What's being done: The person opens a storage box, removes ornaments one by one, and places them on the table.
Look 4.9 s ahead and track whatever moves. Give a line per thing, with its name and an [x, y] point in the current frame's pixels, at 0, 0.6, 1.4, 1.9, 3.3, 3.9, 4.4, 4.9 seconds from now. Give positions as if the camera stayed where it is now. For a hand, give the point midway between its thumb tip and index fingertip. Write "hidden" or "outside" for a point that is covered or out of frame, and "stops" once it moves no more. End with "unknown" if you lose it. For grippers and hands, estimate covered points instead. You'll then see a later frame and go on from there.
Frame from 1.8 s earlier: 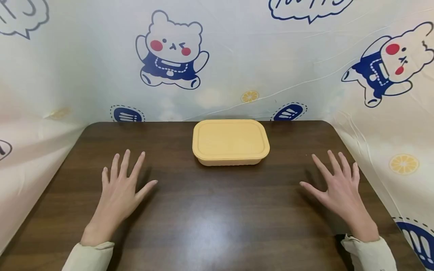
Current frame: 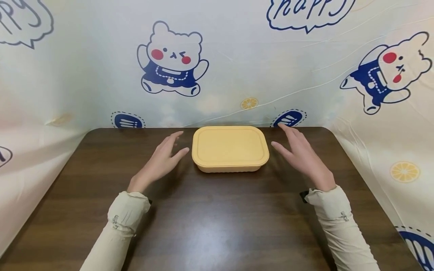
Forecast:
yellow plastic box lid: [230, 146] [230, 146] [230, 146] [230, 145] [229, 143] [228, 140] stops
left hand: [179, 140] [183, 143] [186, 147] [188, 148] [189, 149] [186, 145] stops
right hand: [270, 134] [263, 140] [260, 142] [257, 146] [256, 143] [256, 141] [259, 139] [262, 142]

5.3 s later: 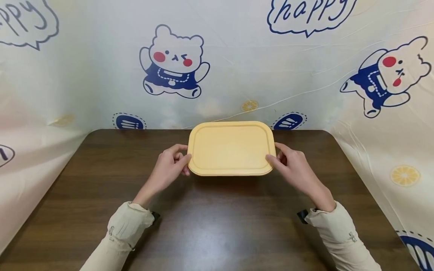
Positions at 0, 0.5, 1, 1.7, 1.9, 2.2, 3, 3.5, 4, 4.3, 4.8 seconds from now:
yellow plastic box lid: [231, 148] [232, 162] [232, 175] [234, 188] [232, 193] [231, 196] [233, 202] stops
left hand: [186, 152] [186, 167] [184, 180] [186, 193] [186, 197] [186, 201] [188, 208] [187, 207] [183, 199] [179, 182] [182, 157]
right hand: [264, 151] [264, 167] [263, 178] [266, 191] [264, 197] [263, 200] [263, 204] [264, 198] [277, 188] [278, 178] [258, 163]

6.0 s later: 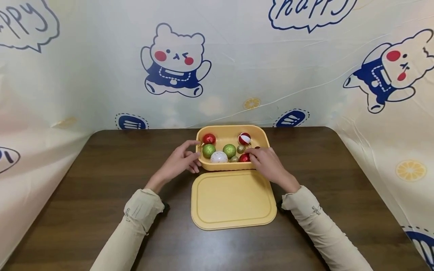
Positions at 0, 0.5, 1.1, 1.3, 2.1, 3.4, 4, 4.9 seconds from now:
shiny red ball ornament: [245, 158] [244, 161] [243, 163] [243, 163] [246, 160] [254, 145] [268, 137] [281, 137]
left hand: [193, 147] [198, 153] [201, 155] stops
right hand: [241, 153] [238, 156] [237, 158] [237, 160] [239, 158] [246, 141] [264, 133] [276, 131]

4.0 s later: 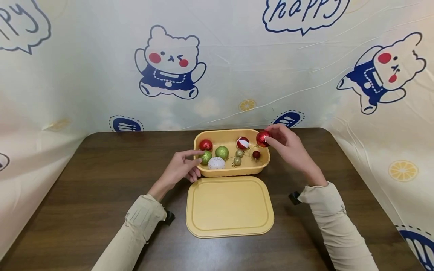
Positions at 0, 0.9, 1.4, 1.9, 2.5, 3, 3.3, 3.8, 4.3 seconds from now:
shiny red ball ornament: [263, 139] [276, 139] [289, 144] [287, 154] [285, 156] [294, 163] stops
right hand: [259, 134] [271, 132] [283, 137] [281, 146] [280, 147] [283, 139] [280, 137] [266, 141] [237, 153]

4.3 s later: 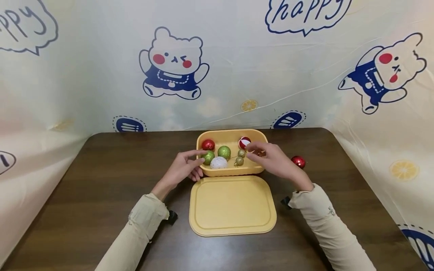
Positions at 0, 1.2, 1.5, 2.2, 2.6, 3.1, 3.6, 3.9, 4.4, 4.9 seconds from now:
white glitter ball ornament: [219, 163] [216, 163] [214, 163] [212, 162] [212, 162] [214, 162] [217, 159] [227, 150] [238, 142] [241, 141]
right hand: [240, 153] [209, 161] [211, 162] [211, 160] [207, 160] [207, 161] [212, 156] [222, 148] [233, 140] [237, 139]

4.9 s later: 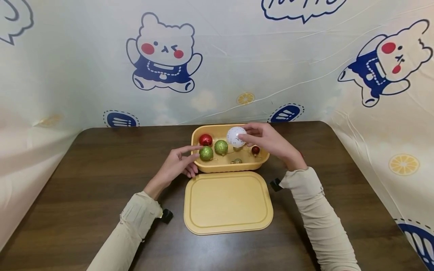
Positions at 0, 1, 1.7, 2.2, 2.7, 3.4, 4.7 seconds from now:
white glitter ball ornament: [237, 137] [252, 134] [280, 126] [299, 135] [312, 148] [307, 153] [307, 153]
right hand: [232, 134] [248, 131] [277, 124] [296, 130] [312, 144] [312, 146] [292, 138]

